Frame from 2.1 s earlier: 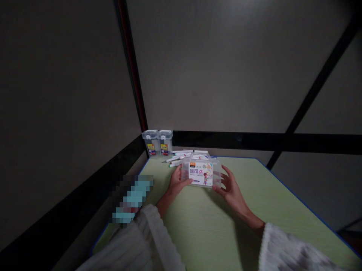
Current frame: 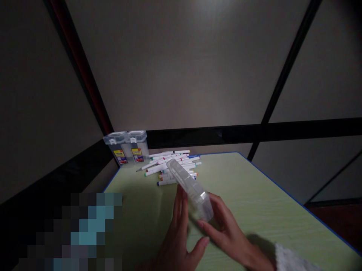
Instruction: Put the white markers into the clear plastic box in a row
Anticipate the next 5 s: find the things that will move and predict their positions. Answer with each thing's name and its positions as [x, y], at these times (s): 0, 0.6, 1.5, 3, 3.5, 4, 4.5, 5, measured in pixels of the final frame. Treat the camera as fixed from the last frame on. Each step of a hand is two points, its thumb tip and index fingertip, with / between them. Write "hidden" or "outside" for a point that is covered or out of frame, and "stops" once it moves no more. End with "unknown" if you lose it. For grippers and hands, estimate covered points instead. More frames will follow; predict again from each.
clear plastic marker case with handle: [191, 188] [183, 190] [185, 194] [198, 205] [197, 212] [197, 216] [197, 219] [196, 220]
left hand: [196, 237]/[188, 199] [188, 214]/[179, 192] [181, 207]/[185, 187] [185, 217]/[195, 195] [176, 189]/[173, 179] [176, 189]/[180, 192] [174, 190]/[176, 198] [172, 190]/[174, 198]
right hand: [201, 218]/[202, 194] [202, 239]/[180, 219] [208, 213]/[199, 195] [214, 196]/[214, 178] [212, 200]/[210, 182] [214, 204]/[211, 184] [213, 206]/[211, 185] [211, 207]/[209, 185]

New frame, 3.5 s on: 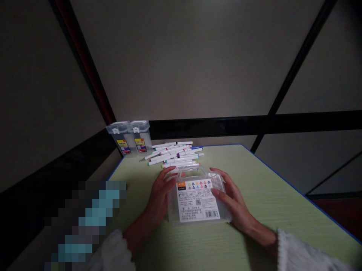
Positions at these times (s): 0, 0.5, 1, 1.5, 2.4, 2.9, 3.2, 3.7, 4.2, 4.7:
clear plastic marker case with handle: [198, 199] [198, 203] [198, 206] [197, 206] [201, 197] [202, 202] [201, 204] stops
left hand: [177, 177]/[175, 168] [178, 177]/[182, 181] [175, 178]/[178, 186] [173, 178]/[176, 186] [187, 188]/[186, 180] [189, 191]/[189, 186] [190, 192]/[189, 187] stops
right hand: [214, 189]/[212, 171] [215, 192]/[213, 173] [214, 194]/[212, 175] [212, 194]/[211, 175] [218, 189]/[221, 174] [222, 179]/[218, 185] [220, 179]/[220, 189] [220, 179]/[224, 191] [225, 177]/[229, 191] [224, 176]/[228, 190]

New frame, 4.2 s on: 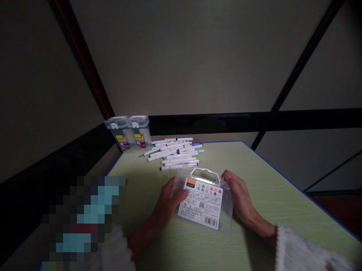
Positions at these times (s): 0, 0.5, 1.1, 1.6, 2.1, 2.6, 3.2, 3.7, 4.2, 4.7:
clear plastic marker case with handle: [201, 202] [202, 202] [203, 202] [201, 199] [197, 190] stops
left hand: [189, 190]/[189, 186] [190, 190]/[189, 186] [190, 189]/[190, 186] [187, 188]/[186, 184] [182, 183]/[181, 178] [182, 182]/[181, 176] [168, 173]/[185, 175] [167, 172]/[185, 180] [170, 173]/[185, 180] [168, 174]/[183, 172]
right hand: [224, 174]/[228, 188] [224, 174]/[227, 188] [221, 176]/[227, 185] [226, 172]/[218, 178] [220, 181]/[218, 167] [217, 186]/[217, 167] [218, 187]/[219, 167] [219, 188]/[221, 165] stops

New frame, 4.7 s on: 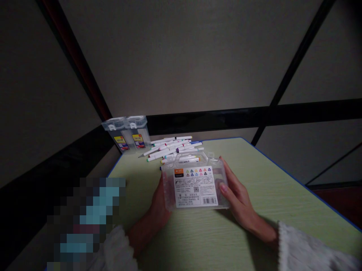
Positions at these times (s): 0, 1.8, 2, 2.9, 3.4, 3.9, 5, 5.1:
clear plastic marker case with handle: [195, 186] [195, 183] [189, 192] [188, 188] [187, 184] [186, 183] [182, 180] [182, 180]
left hand: [167, 171]/[182, 169] [163, 169]/[174, 173] [160, 168]/[169, 174] [155, 168]/[166, 169] [151, 170]/[163, 169] [151, 169]/[163, 167] stops
right hand: [220, 185]/[223, 161] [221, 187]/[222, 171] [220, 195]/[218, 189] [217, 187]/[214, 176] [216, 183]/[212, 171] [214, 180]/[211, 167] [224, 177]/[207, 164] [219, 183]/[207, 162]

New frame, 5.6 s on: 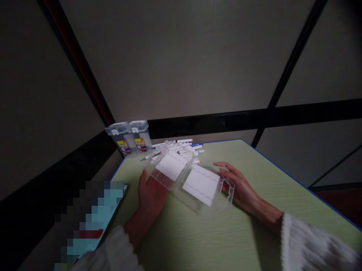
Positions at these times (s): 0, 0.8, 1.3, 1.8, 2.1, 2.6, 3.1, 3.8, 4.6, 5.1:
clear plastic marker case with handle: [186, 177] [198, 191] [196, 183] [198, 182] [199, 184] [196, 189] stops
left hand: [148, 169]/[160, 167] [163, 172]/[163, 169] [161, 173]/[159, 167] [162, 173]/[161, 167] [162, 175]/[162, 170] [162, 178]/[163, 174] [162, 178]/[163, 175] [164, 178]/[163, 175] stops
right hand: [219, 169]/[215, 164] [224, 168]/[219, 166] [224, 166]/[224, 159] [223, 169]/[222, 163] [223, 170]/[222, 163] [223, 174]/[219, 167] stops

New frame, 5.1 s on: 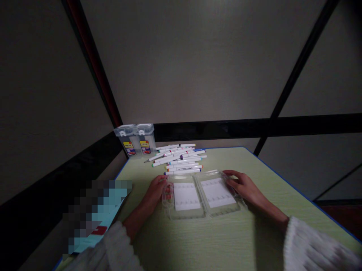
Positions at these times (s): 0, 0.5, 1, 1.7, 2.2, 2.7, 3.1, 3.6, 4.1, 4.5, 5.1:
right hand: [225, 181]/[221, 175] [227, 181]/[221, 175] [224, 181]/[218, 172] [213, 197]/[208, 178] unknown

